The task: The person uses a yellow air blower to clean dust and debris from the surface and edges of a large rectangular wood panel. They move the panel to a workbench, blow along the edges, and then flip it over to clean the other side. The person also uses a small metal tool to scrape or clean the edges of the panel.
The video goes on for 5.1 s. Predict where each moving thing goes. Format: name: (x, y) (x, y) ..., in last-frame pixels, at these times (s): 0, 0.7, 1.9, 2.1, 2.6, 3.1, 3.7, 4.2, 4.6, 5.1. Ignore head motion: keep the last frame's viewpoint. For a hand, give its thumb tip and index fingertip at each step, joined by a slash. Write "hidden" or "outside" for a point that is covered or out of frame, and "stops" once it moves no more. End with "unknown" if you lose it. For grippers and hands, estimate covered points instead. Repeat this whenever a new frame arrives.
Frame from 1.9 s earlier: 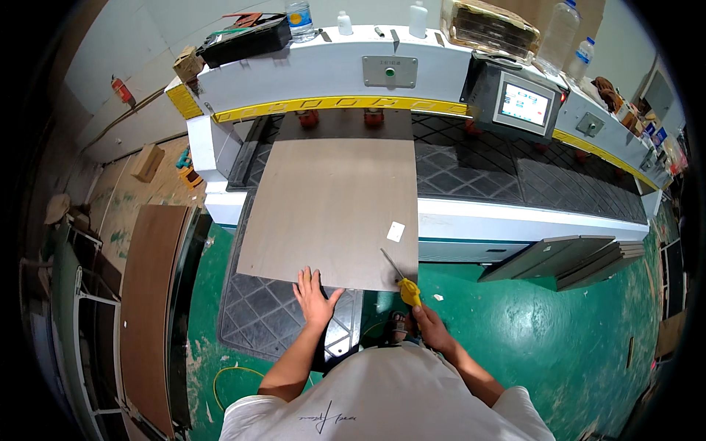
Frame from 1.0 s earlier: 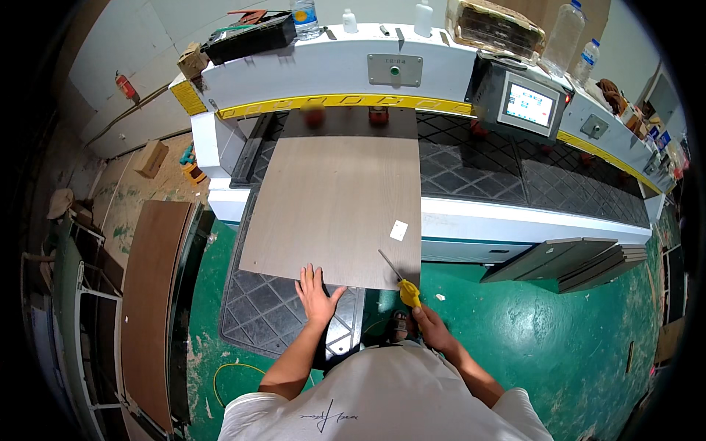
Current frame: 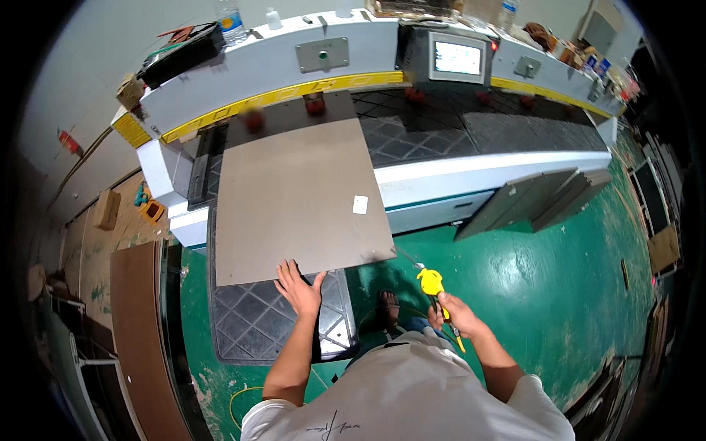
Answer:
short grey-brown wood panel: (298, 190) (302, 185) (292, 304) (283, 314) (259, 323) (281, 304) (394, 309) (537, 259) (600, 233) (602, 269)
yellow air blow gun with hose: (430, 282) (464, 270) (426, 242) (377, 241) (294, 215) (354, 234) (471, 280) (531, 309) (563, 316) hidden
left hand: (324, 273)/(291, 262) (376, 268)/(370, 263) (266, 432)/(275, 422) (254, 437)/(263, 429) (207, 396)/(218, 399) (209, 372)/(208, 370) (266, 393)/(249, 375) (591, 342)/(574, 297) (649, 260)/(643, 244) (619, 263)/(619, 258)
right hand: (443, 290)/(439, 313) (476, 277)/(454, 282) (435, 250)/(435, 251) (386, 250)/(394, 256) (297, 227)/(310, 232) (354, 251)/(358, 248) (469, 289)/(463, 289) (527, 312)/(519, 310) (561, 311)/(555, 311) (585, 276)/(580, 273)

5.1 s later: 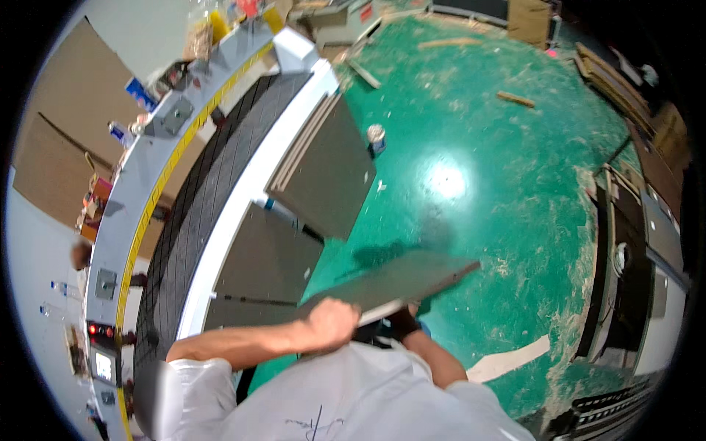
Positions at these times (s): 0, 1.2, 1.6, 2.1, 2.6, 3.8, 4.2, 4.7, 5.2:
short grey-brown wood panel: (392, 284) (361, 176) (359, 173) (355, 179) (343, 163) hidden hidden hidden hidden
yellow air blow gun with hose: hidden hidden hidden hidden (365, 154) (272, 436) outside outside hidden
left hand: (351, 327)/(346, 318) (348, 159)/(346, 158) (346, 154)/(343, 153) (344, 153)/(342, 155) (349, 169)/(338, 163) (419, 425)/(419, 420) outside outside outside
right hand: (396, 288)/(389, 287) (378, 167)/(373, 175) (376, 165)/(371, 174) (374, 164)/(369, 174) (353, 163)/(344, 171) (280, 433)/(282, 431) (284, 438)/(285, 433) outside unknown

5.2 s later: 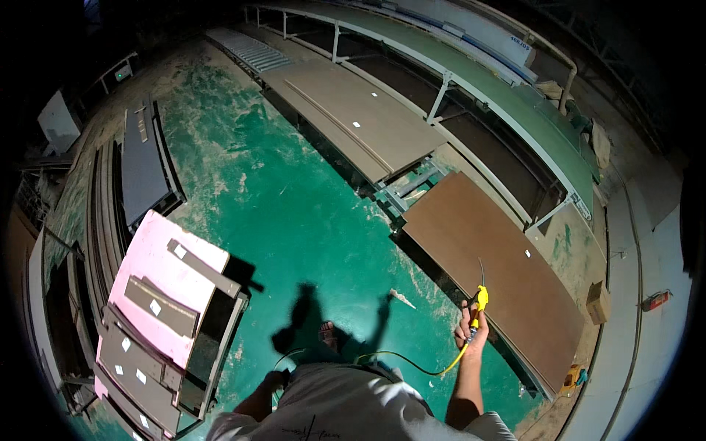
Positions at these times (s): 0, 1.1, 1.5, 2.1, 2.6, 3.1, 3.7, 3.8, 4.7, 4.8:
long grey-brown wood panel: (353, 114) (353, 114) (353, 114) (346, 115) (341, 118) (329, 117) (333, 97) (333, 96) (391, 201) (402, 215)
yellow air blow gun with hose: (481, 298) (360, 142) (358, 166) (356, 151) (337, 162) (363, 123) (369, 102) (371, 92) (460, 148) (476, 173)
left hand: (286, 371)/(286, 370) (277, 151)/(276, 156) (305, 112)/(303, 116) (321, 117)/(317, 125) (304, 128)/(300, 135) (278, 135)/(278, 147) (281, 109)/(284, 116) (287, 105)/(290, 114) (342, 146)/(337, 160) (352, 158)/(346, 171)
right hand: (481, 308)/(474, 302) (358, 147)/(357, 148) (350, 164)/(349, 169) (351, 147)/(346, 153) (333, 159)/(327, 163) (360, 124)/(363, 127) (362, 102)/(365, 108) (364, 91)/(367, 101) (447, 152)/(450, 160) (461, 171)/(463, 187)

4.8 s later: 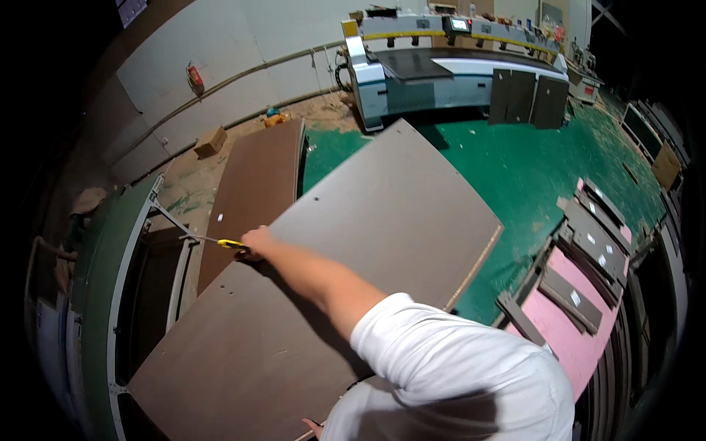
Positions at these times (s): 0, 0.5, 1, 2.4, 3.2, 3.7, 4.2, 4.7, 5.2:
long grey-brown wood panel: (320, 287) (368, 191) (407, 125) (425, 88) (414, 75) (402, 100) (388, 93) stops
yellow air blow gun with hose: (231, 244) (346, 116) (396, 70) (435, 62) (466, 65) (416, 74) (364, 79) (346, 70) (347, 69)
left hand: (316, 385)/(330, 381) (340, 267)/(352, 272) (384, 179)/(399, 186) (435, 104)/(435, 106) (406, 92)/(407, 97) (356, 100)/(349, 109) (332, 110)/(333, 113) (341, 97)/(332, 98) (334, 85)/(324, 86)
right hand: (239, 260)/(251, 251) (344, 124)/(355, 127) (394, 74)/(402, 79) (431, 65)/(433, 69) (465, 67)/(465, 72) (421, 72)/(418, 75) (371, 75)/(368, 81) (349, 70)/(348, 71) (351, 70)/(349, 69)

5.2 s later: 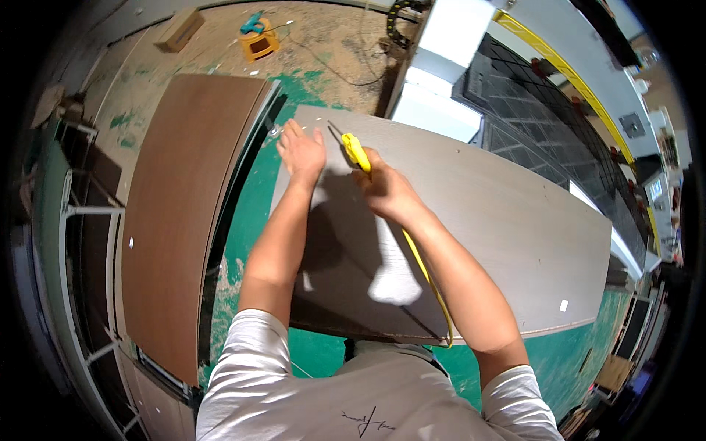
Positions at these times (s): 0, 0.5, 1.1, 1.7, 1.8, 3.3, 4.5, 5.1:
long grey-brown wood panel: (441, 226) (452, 242) (466, 235) (519, 238) (519, 239) (514, 238) (540, 239) (560, 256)
yellow air blow gun with hose: (354, 151) (492, 199) (553, 247) (547, 378) (540, 382) (595, 240) (614, 307) (597, 352)
left hand: (314, 131)/(288, 120) (376, 127)/(367, 106) (446, 162)/(443, 137) (499, 292)/(506, 269) (504, 296)/(510, 273) (567, 205)/(566, 183) (602, 234)/(604, 218) (579, 317)/(586, 306)
right hand: (360, 181)/(362, 155) (483, 216)/(491, 204) (543, 265)/(543, 259) (536, 394)/(544, 382) (533, 396)/(541, 383) (593, 248)/(592, 243) (613, 314)/(612, 310) (594, 360)/(594, 354)

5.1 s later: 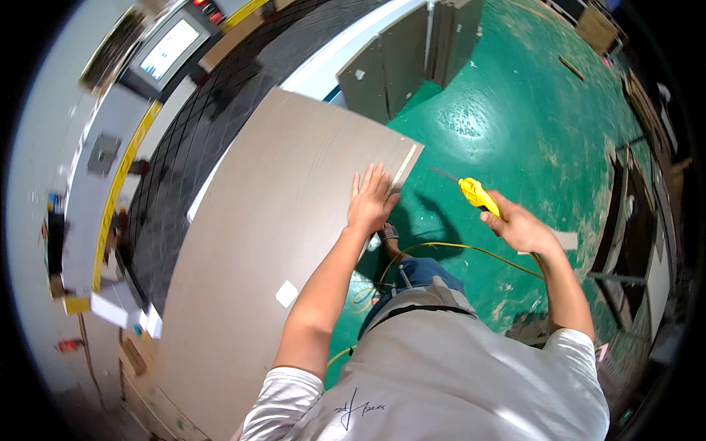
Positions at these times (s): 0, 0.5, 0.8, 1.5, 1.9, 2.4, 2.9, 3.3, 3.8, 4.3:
long grey-brown wood panel: (259, 248) (252, 285) (238, 295) (238, 295) (233, 302) (252, 288) (276, 261) (279, 257) (280, 246) (273, 248)
yellow air blow gun with hose: (475, 194) (350, 335) (276, 374) (277, 426) (302, 393) (280, 398) (282, 409) (279, 410) (275, 405) (277, 404)
small flat metal scraper: hidden hidden hidden (77, 148) (82, 138) (212, 197) (249, 121) (270, 88) (362, 120) (358, 114)
left hand: (396, 197)/(387, 172) (271, 348)/(254, 344) (266, 406)/(259, 414) (274, 407)/(279, 406) (305, 380)/(312, 381) (284, 383)/(293, 388) (284, 397)/(296, 401) (281, 398)/(295, 402) (275, 394)/(285, 396) (279, 392)/(290, 394)
right hand: (484, 217)/(483, 198) (370, 347)/(364, 336) (298, 386)/(291, 374) (126, 163)/(125, 157) (88, 132)/(87, 126) (218, 190)/(220, 191) (260, 121)/(263, 120) (275, 86)/(276, 86) (377, 122)/(378, 122) (371, 109)/(368, 110)

